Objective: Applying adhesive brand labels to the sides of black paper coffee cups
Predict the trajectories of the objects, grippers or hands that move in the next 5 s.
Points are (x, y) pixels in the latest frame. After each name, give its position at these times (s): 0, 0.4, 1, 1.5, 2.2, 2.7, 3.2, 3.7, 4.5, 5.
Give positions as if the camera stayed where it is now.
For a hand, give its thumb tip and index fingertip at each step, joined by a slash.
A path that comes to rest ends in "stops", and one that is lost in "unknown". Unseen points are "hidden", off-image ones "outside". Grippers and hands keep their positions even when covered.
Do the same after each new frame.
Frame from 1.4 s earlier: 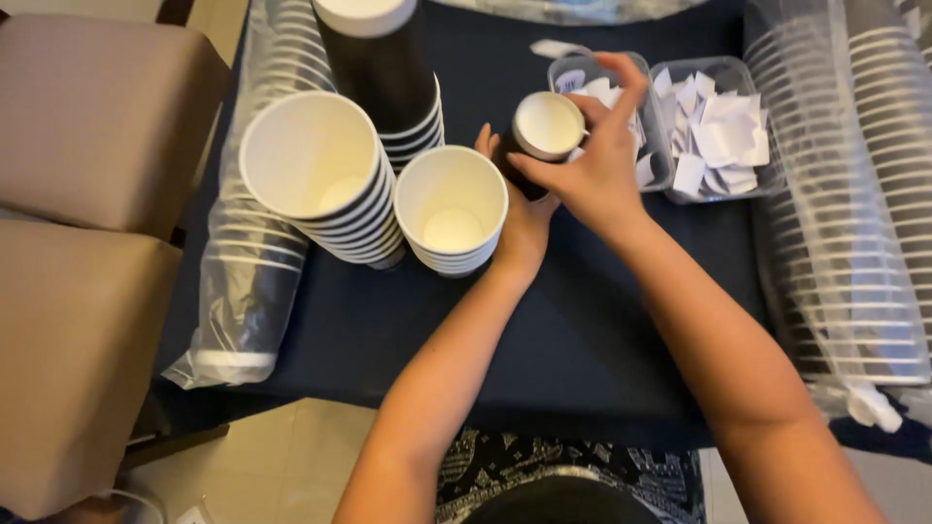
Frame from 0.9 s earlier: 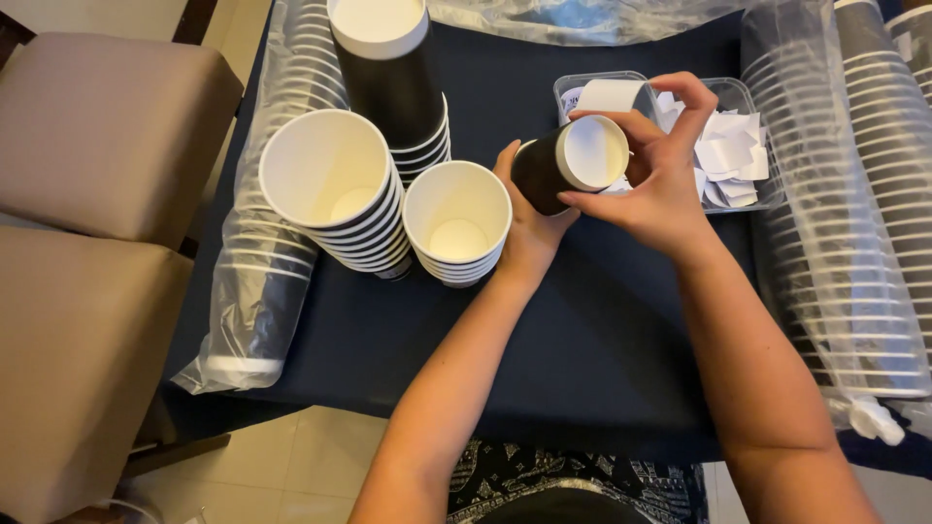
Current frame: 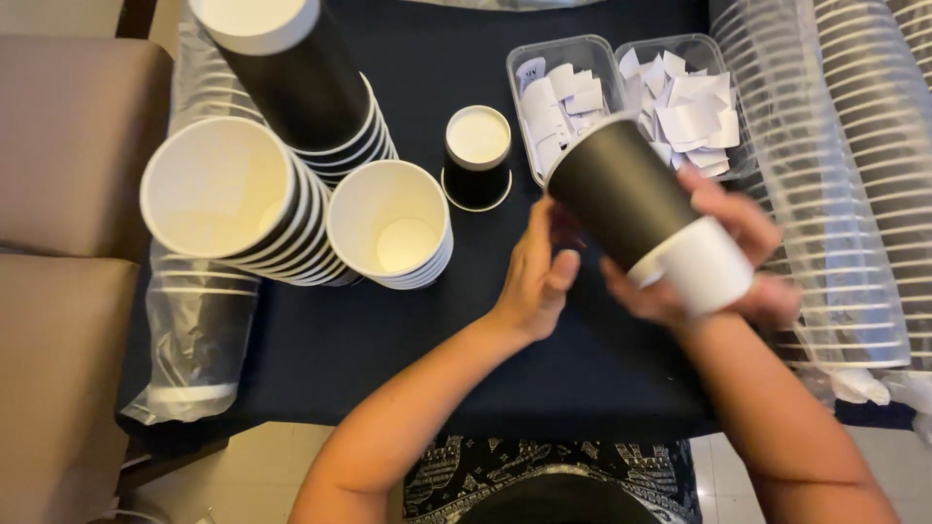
black paper coffee cup: (625, 198) (593, 229) (573, 235) (587, 250) (587, 250) (588, 249) (593, 249) (591, 253) (592, 243) (631, 200)
white adhesive brand label: (706, 266) (740, 227) (739, 208) (609, 267) (610, 257) (600, 246) (612, 258) (601, 249) (609, 253) (619, 251)
left hand: (567, 255)/(559, 190) (576, 277)/(578, 212) (574, 220)/(559, 182) (569, 213)/(572, 195) (602, 250)/(575, 195) (563, 213)/(589, 212) (568, 225)/(562, 184) (555, 210)/(591, 218) (567, 220)/(565, 183) (525, 214)/(555, 171)
right hand: (617, 260)/(752, 277) (715, 270)/(695, 219) (761, 190)/(774, 188) (628, 249)/(642, 243) (627, 237)/(640, 237) (602, 253)/(652, 253) (583, 258)/(645, 274) (594, 258)/(652, 282) (590, 240)/(648, 239) (649, 227)/(703, 144)

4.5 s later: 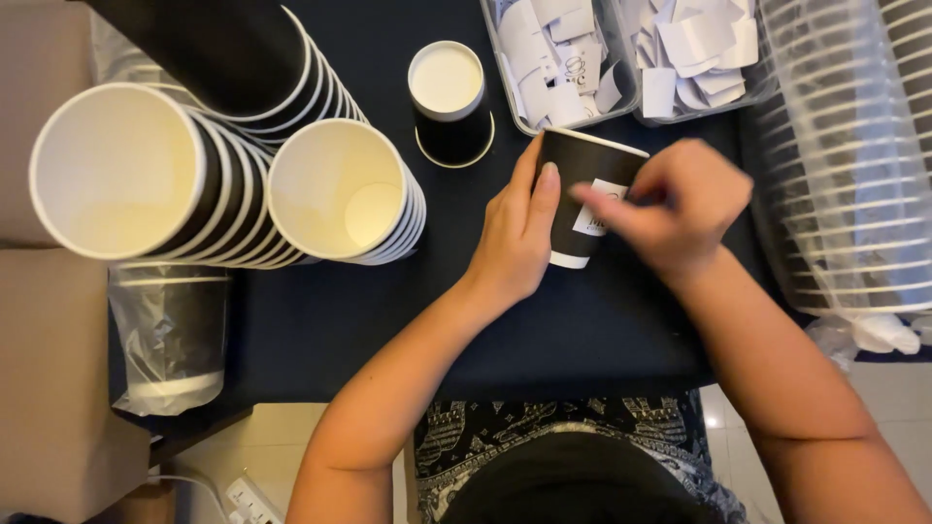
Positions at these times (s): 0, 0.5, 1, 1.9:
black paper coffee cup: (585, 195) (623, 145) (367, 133) (366, 165)
left hand: (548, 174)/(547, 130) (497, 173)/(531, 117) (510, 177)/(543, 163) (498, 160)/(546, 161)
right hand: (577, 195)/(644, 188) (639, 178)/(705, 68) (321, 277)/(300, 116) (579, 89)/(587, 61)

